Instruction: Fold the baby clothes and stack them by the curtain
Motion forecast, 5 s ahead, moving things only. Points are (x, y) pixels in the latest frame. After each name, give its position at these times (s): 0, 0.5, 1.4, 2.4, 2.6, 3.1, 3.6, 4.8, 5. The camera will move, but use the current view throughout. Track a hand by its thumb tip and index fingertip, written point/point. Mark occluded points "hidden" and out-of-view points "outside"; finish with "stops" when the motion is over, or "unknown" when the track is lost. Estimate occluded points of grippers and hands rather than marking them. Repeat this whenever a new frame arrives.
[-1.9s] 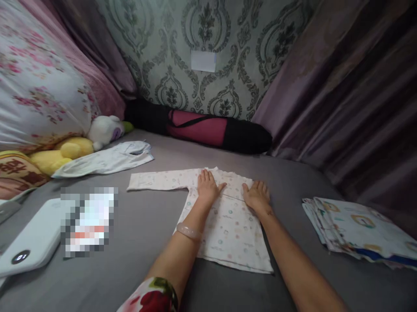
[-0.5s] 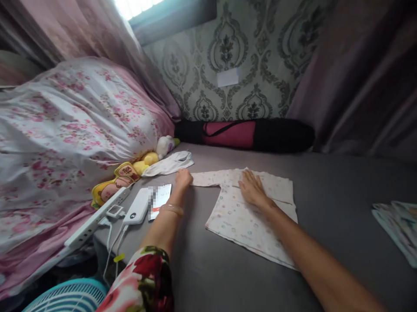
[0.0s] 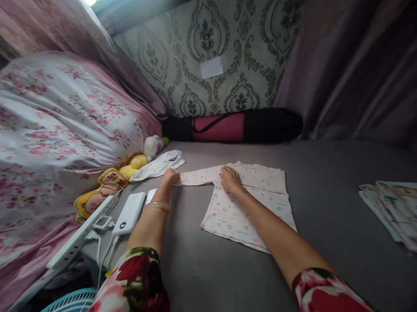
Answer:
left hand: (178, 176)/(178, 174) (182, 153)/(181, 150) (224, 159)/(227, 160) (223, 175)/(228, 168) (234, 176)/(236, 167) (239, 177)/(231, 169) (238, 177)/(226, 168) (239, 224)/(240, 204) (230, 234)/(234, 214)
right hand: (221, 174)/(220, 170) (214, 176)/(220, 167) (262, 167)/(257, 170) (279, 179)/(275, 175) (260, 177)/(258, 168) (248, 182)/(253, 172) (262, 180)/(274, 173) (251, 232)/(243, 213) (258, 268)/(243, 243)

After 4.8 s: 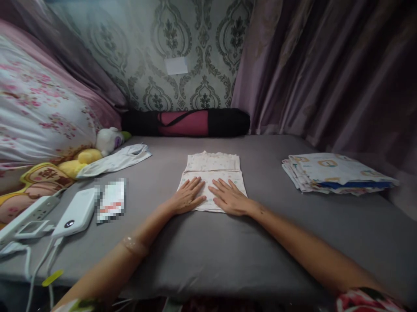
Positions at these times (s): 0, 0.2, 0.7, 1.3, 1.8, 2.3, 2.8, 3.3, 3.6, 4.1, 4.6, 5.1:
left hand: (205, 197)/(206, 182) (197, 205)/(201, 190) (217, 200)/(216, 185) (200, 163)/(202, 160) (206, 164)/(204, 159) (209, 162)/(209, 155) (211, 161)/(213, 155) (202, 162)/(202, 156) (202, 163)/(201, 156) (192, 192)/(196, 183) (179, 208)/(185, 209) (177, 199)/(180, 199)
right hand: (214, 199)/(208, 188) (219, 221)/(208, 208) (225, 192)/(224, 179) (222, 167)/(219, 162) (219, 165)/(216, 159) (222, 163)/(218, 155) (217, 163)/(213, 156) (224, 161)/(221, 154) (223, 163)/(221, 155) (237, 206)/(227, 194) (251, 211)/(239, 208) (251, 202)/(239, 193)

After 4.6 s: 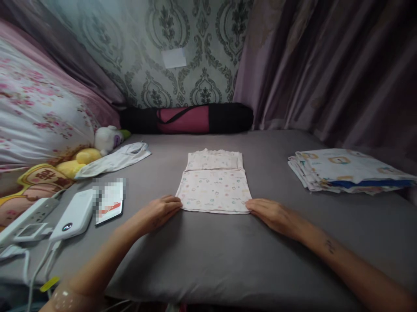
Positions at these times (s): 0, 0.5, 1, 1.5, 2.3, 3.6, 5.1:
white patterned long-sleeved baby shirt: (214, 180) (214, 178) (214, 181) (219, 194) (218, 181) stops
left hand: (179, 210)/(186, 210) (177, 200)/(180, 200) (178, 200)/(184, 196) (173, 220)/(186, 220) (186, 169)/(188, 168) (189, 165)/(188, 165) (220, 192)/(214, 169)
right hand: (255, 213)/(243, 209) (256, 203)/(243, 194) (255, 200)/(243, 197) (286, 219)/(266, 217) (249, 166)/(248, 165) (249, 163)/(250, 165) (218, 188)/(215, 171)

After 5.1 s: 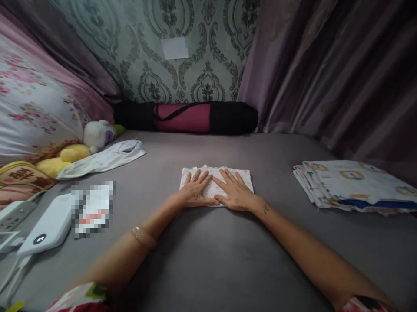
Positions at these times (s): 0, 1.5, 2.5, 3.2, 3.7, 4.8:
left hand: (218, 203)/(212, 175) (215, 183)/(212, 174) (211, 182)/(204, 172) (204, 181)/(198, 171) (195, 181)/(190, 171) (206, 176)/(208, 170)
right hand: (216, 198)/(213, 178) (217, 183)/(217, 172) (222, 184)/(223, 170) (228, 183)/(232, 171) (238, 183)/(241, 171) (211, 179)/(211, 169)

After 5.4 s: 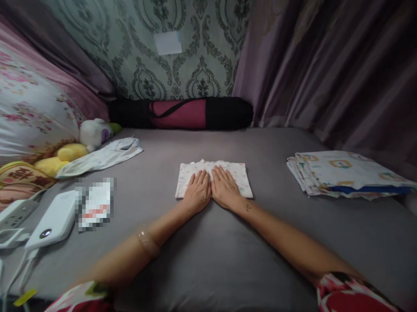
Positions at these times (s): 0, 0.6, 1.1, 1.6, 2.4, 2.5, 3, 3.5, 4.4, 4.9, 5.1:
white patterned long-sleeved baby shirt: (213, 179) (213, 179) (213, 179) (214, 180) (221, 148) (223, 156) (219, 184) stops
left hand: (210, 185)/(209, 175) (205, 182)/(199, 171) (193, 174)/(190, 166) (190, 169)/(191, 166) (189, 140)/(192, 138) (189, 152)/(192, 150) (188, 196)/(194, 197) (215, 181)/(216, 170) (215, 175)/(215, 169) (214, 178)/(213, 168) (209, 178)/(205, 168)
right hand: (213, 182)/(212, 170) (217, 181)/(220, 168) (231, 174)/(236, 165) (236, 165)/(233, 166) (254, 147)/(251, 145) (256, 160)/(251, 157) (259, 199)/(246, 197) (217, 181)/(216, 169) (221, 177)/(218, 168) (221, 177)/(218, 167) (229, 177)/(229, 166)

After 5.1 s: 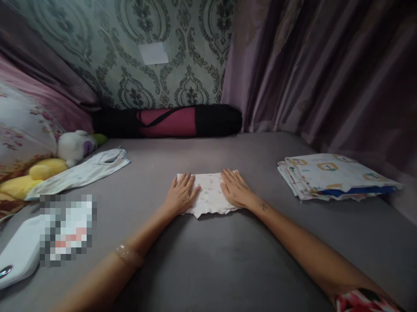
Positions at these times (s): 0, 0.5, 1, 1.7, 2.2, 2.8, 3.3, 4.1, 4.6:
left hand: (200, 188)/(196, 177) (189, 187)/(187, 176) (176, 180)/(178, 173) (168, 178)/(174, 173) (170, 177)/(176, 173) (205, 195)/(203, 182) (204, 194)/(202, 183) (208, 188)/(209, 177) (200, 189)/(196, 178)
right hand: (221, 185)/(221, 174) (230, 183)/(229, 172) (200, 194)/(200, 180) (174, 192)/(177, 178) (171, 187)/(171, 175) (208, 193)/(206, 180) (208, 193)/(206, 180) (211, 188)/(209, 177) (224, 185)/(226, 174)

